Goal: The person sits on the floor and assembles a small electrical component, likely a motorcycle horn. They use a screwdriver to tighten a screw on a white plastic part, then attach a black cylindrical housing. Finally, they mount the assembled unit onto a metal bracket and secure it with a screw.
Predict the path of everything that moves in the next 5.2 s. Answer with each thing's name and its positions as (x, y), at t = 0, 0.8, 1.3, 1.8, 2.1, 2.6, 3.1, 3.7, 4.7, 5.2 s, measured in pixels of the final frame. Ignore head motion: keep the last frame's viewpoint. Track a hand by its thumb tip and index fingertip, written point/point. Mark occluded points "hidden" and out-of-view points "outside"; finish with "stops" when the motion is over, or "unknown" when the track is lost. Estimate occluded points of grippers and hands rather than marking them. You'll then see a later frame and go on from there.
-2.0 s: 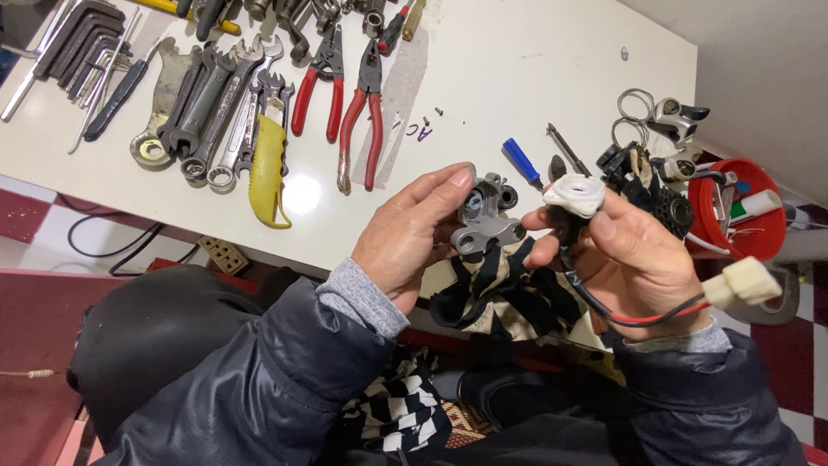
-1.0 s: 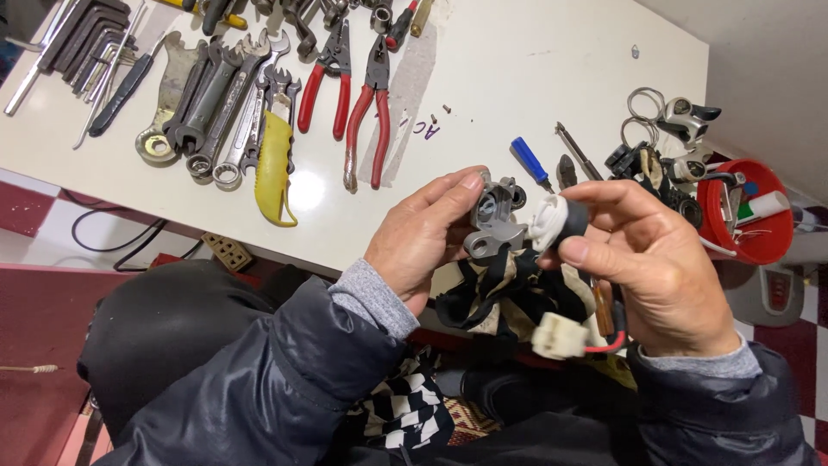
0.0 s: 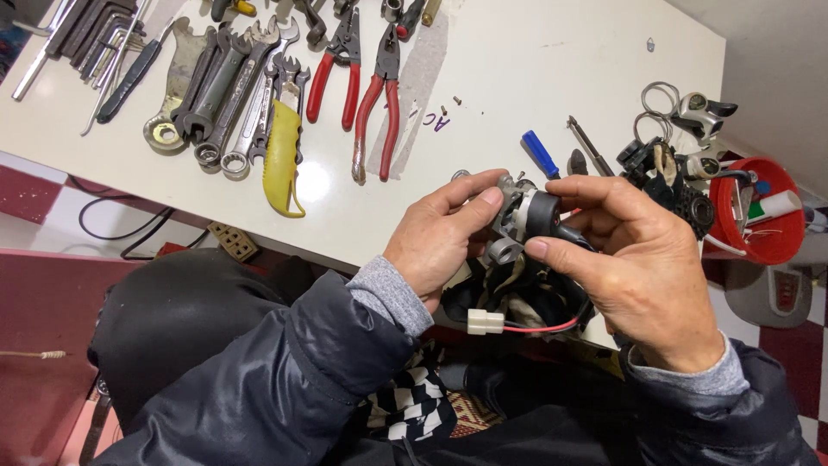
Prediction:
gray metal ignition lock body: (507, 217) (511, 216) (513, 232) (517, 221) (516, 221) (513, 211) (511, 208) (512, 205) (510, 193) (514, 192)
black and white switch cap with wire and plug: (538, 216) (553, 204) (550, 215) (575, 207) (549, 230) (546, 226) (542, 225) (546, 215) stops
left hand: (497, 193)/(511, 176) (495, 191)/(506, 173) (502, 211)/(511, 179) (496, 200)/(508, 179) (504, 205)/(514, 183) (528, 235)/(515, 185) (523, 227)/(514, 186) (510, 208)/(512, 181) (511, 210)/(509, 176) (516, 215)/(511, 175)
right hand: (531, 248)/(545, 185) (549, 229)/(566, 189) (550, 222)/(560, 210) (592, 196)/(587, 181) (558, 206)/(560, 214) (555, 190)/(567, 232) (559, 268)/(555, 192) (558, 229)/(566, 198) (553, 227)/(564, 194) (550, 231)/(565, 194)

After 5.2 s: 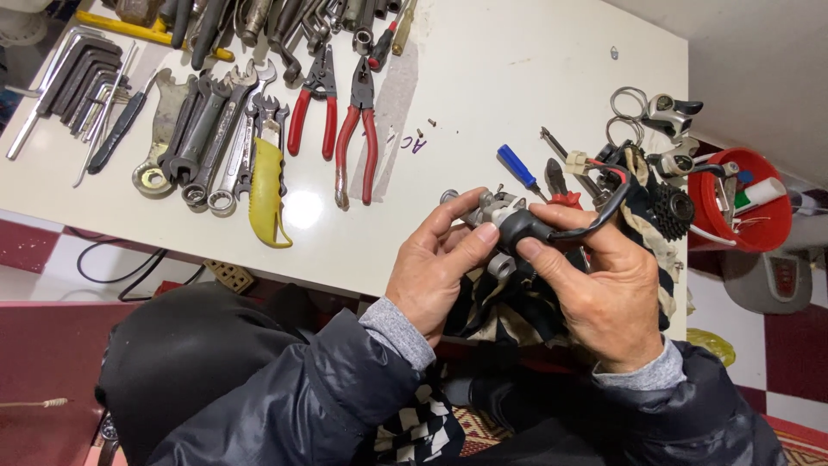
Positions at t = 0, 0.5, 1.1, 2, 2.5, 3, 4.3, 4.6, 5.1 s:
gray metal ignition lock body: (489, 210) (483, 210) (473, 201) (498, 210) (504, 215) (518, 240) (387, 250) (376, 240) (366, 221)
black and white switch cap with wire and plug: (517, 229) (509, 228) (497, 223) (518, 244) (517, 249) (525, 270) (397, 275) (387, 267) (380, 245)
left hand: (492, 232)/(486, 193) (512, 249)/(488, 191) (503, 247)/(472, 185) (517, 266)/(507, 194) (516, 270)/(502, 198) (529, 293)/(526, 222) (397, 301)/(391, 229) (390, 289)/(382, 220) (384, 268)/(372, 206)
right hand: (526, 244)/(537, 208) (520, 249)/(532, 212) (546, 267)/(586, 202) (531, 276)/(543, 233) (533, 282)/(541, 233) (548, 255)/(534, 240) (499, 167)/(496, 155) (453, 137)/(455, 130) (433, 129)/(440, 124)

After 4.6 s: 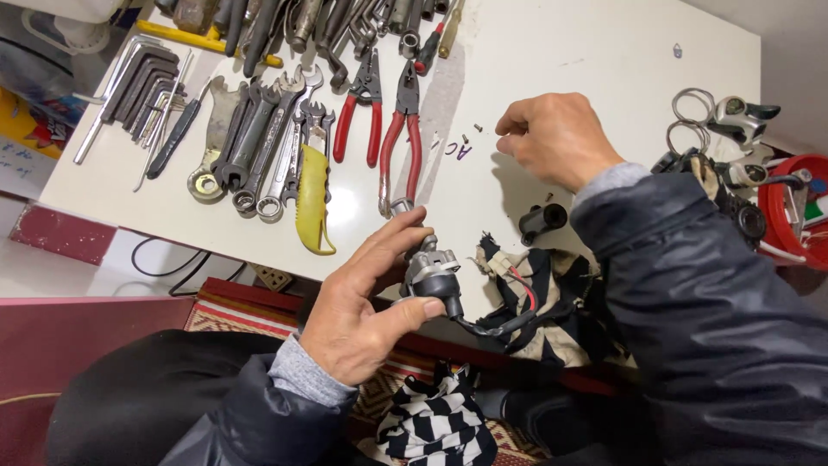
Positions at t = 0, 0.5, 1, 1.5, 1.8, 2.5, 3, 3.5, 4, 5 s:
gray metal ignition lock body: (424, 252) (414, 232) (410, 228) (417, 233) (426, 236) (428, 240) (430, 240) (424, 244) (438, 255) (454, 248)
black and white switch cap with wire and plug: (435, 281) (428, 258) (429, 249) (441, 255) (449, 258) (447, 260) (451, 262) (464, 274) stops
small screw: (477, 127) (477, 126) (467, 118) (461, 243) (466, 242) (466, 241) (470, 243) (478, 251) (481, 253) (483, 240)
left hand: (438, 305)/(431, 232) (432, 282)/(421, 217) (434, 269)/(417, 209) (448, 273)/(420, 207) (456, 278)/(427, 210) (457, 278)/(429, 215) (461, 279)/(430, 213) (464, 289)/(469, 240) (467, 291)/(472, 247) (458, 289)/(464, 226)
right hand: (500, 142)/(502, 135) (477, 133)/(484, 127) (472, 124)/(473, 124) (470, 250)/(469, 256) (476, 248)/(474, 249) (476, 247)/(470, 245) (480, 249)/(477, 251) (486, 255)/(486, 260) (487, 255)/(485, 266) (488, 241)/(476, 243)

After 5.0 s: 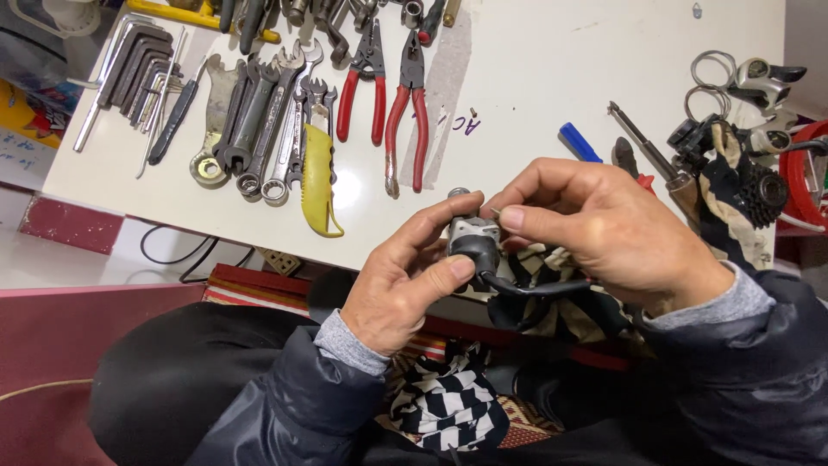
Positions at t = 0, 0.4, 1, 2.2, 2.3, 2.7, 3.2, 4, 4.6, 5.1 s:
gray metal ignition lock body: (466, 223) (479, 228) (491, 228) (483, 233) (483, 233) (480, 237) (477, 239) (464, 238) (441, 224) (465, 218)
black and white switch cap with wire and plug: (475, 247) (487, 258) (500, 255) (501, 271) (502, 271) (505, 273) (496, 260) (485, 261) (465, 243) (488, 233)
small screw: (495, 214) (507, 226) (517, 236) (520, 257) (521, 257) (520, 254) (514, 245) hidden hidden hidden
small screw: (472, 111) (472, 111) (472, 111) (472, 111) (472, 111) (472, 111) (472, 111) (472, 111) (473, 108) (498, 209)
left hand: (471, 265)/(476, 200) (481, 273)/(486, 205) (497, 269)/(500, 204) (504, 291)/(508, 229) (507, 291)/(509, 230) (514, 290)/(507, 234) (496, 279)/(485, 220) (488, 276)/(473, 217) (467, 255)/(451, 200) (495, 243)/(471, 186)
right hand: (501, 215)/(489, 217) (514, 233)/(507, 224) (527, 231)/(518, 222) (525, 261)/(527, 269) (527, 261)/(528, 260) (527, 259)/(532, 264) (538, 250)/(517, 248) (490, 117)/(496, 113) (479, 106)/(484, 114) (505, 210)/(512, 215)

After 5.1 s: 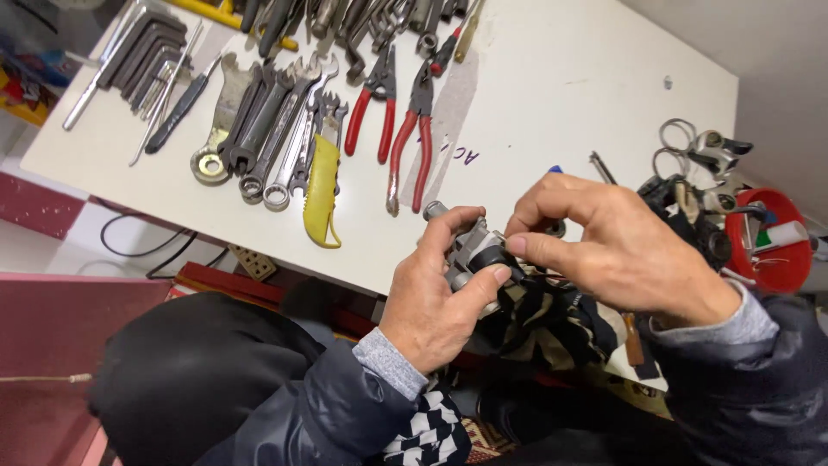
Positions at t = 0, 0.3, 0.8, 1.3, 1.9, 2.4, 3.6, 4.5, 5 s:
gray metal ignition lock body: (471, 243) (516, 235) (551, 214) (570, 201) (562, 200) (572, 208) (575, 203) (557, 200) (547, 204)
black and white switch cap with wire and plug: (492, 260) (538, 252) (569, 232) (590, 220) (579, 217) (593, 227) (601, 232) (586, 247) (577, 250)
small screw: (505, 239) (574, 238) (613, 213) (635, 195) (617, 195) (632, 206) (636, 213) (620, 220) (613, 220)
left hand: (499, 271)/(478, 214) (551, 268)/(525, 201) (577, 254)/(557, 201) (601, 237)/(582, 193) (587, 236)/(577, 196) (601, 246)/(588, 200) (608, 249)/(600, 201) (588, 267)/(591, 209) (573, 266)/(581, 213)
right hand: (511, 241)/(515, 246) (565, 239)/(563, 245) (589, 222)/(585, 227) (603, 213)/(602, 210) (594, 210)/(587, 207) (604, 219)/(598, 190) (615, 229)/(609, 220) (599, 234)/(595, 224) (589, 231)/(591, 227)

